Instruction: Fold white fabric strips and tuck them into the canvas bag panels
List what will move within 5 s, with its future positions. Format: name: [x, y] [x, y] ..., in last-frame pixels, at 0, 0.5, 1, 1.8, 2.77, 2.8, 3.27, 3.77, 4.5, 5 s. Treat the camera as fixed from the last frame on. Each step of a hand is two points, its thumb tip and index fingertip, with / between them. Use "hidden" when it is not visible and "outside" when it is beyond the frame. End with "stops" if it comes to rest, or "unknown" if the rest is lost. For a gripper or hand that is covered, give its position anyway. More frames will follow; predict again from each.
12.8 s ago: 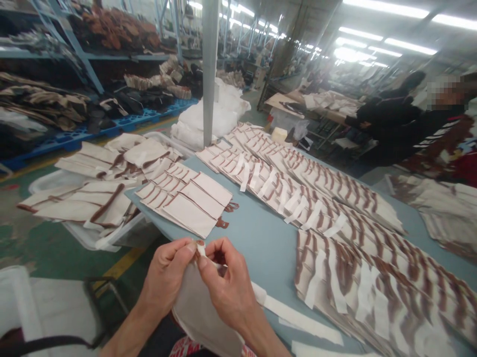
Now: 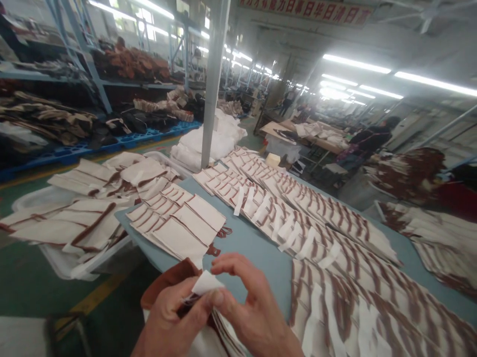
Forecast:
cream canvas bag panel with brown trim: [192, 317] [200, 340] [210, 337] [223, 332] [232, 339] [231, 340] [230, 343] [230, 343] [215, 346] outside
white fabric strip: [207, 284] [237, 313] [260, 333] [261, 278] [255, 285] [254, 287] [251, 300] [273, 305] [234, 298] [212, 326]
left hand: [215, 298]/[214, 307] [220, 312]/[214, 302] unknown
right hand: [216, 286]/[215, 276] [249, 331]/[236, 332] [273, 325]/[262, 333] [278, 190]/[284, 217] [277, 205]/[278, 218] [277, 206]/[278, 220] [281, 237]/[279, 256] [281, 243]/[269, 252] [245, 271]/[219, 288] [217, 302]/[206, 316]

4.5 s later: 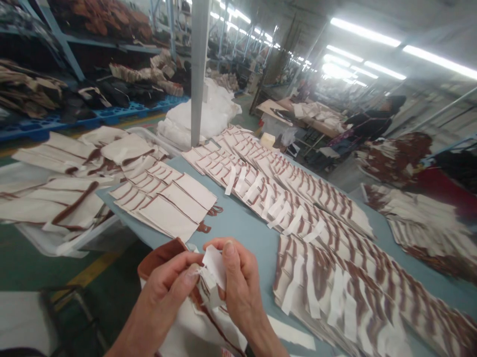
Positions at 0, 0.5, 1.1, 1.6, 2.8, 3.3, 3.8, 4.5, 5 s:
cream canvas bag panel with brown trim: [192, 312] [166, 330] [157, 325] [167, 314] [173, 318] [167, 324] [167, 321] [176, 323] [179, 324]
white fabric strip: [214, 268] [192, 294] [181, 306] [189, 291] [182, 298] [180, 301] [185, 302] [192, 304] [203, 311]
right hand: [226, 241]/[200, 259] [196, 273]/[188, 285] [183, 291]/[179, 303] [190, 284]/[187, 282] [190, 279]/[186, 277] [182, 284]/[181, 285] unknown

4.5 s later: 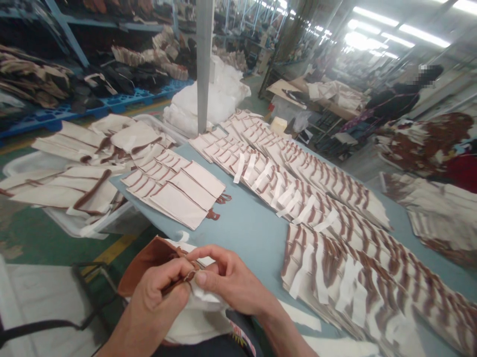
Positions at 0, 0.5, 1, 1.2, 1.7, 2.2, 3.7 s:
cream canvas bag panel with brown trim: [190, 305] [194, 307] [199, 305] [190, 306] [194, 305] [197, 295] [191, 286]
white fabric strip: [205, 289] [217, 296] [217, 330] [207, 332] [209, 322] [205, 316] [206, 322]
left hand: [189, 282]/[186, 300] [195, 281]/[193, 301] [191, 284]/[198, 301] [185, 292]/[189, 312] [191, 285]/[201, 297] [184, 281]/[212, 280] [197, 282]/[184, 311]
right hand: [192, 281]/[185, 267] [209, 254]/[188, 255] [181, 326]/[192, 266] [189, 291]/[209, 284] [215, 288]/[218, 294] [208, 291]/[215, 289] [215, 284]/[210, 290]

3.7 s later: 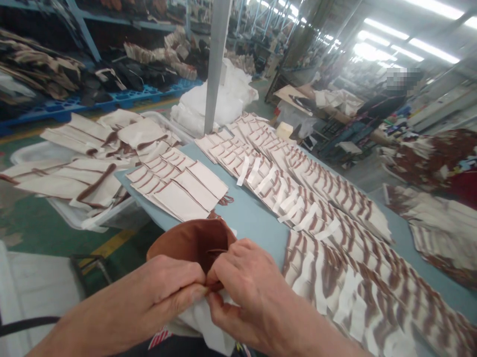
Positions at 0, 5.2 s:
cream canvas bag panel with brown trim: [195, 288] [210, 275]
white fabric strip: [209, 325] [226, 254]
left hand: [201, 285]/[187, 313] [191, 220]/[191, 234]
right hand: [219, 287]/[214, 293] [234, 214]/[239, 225]

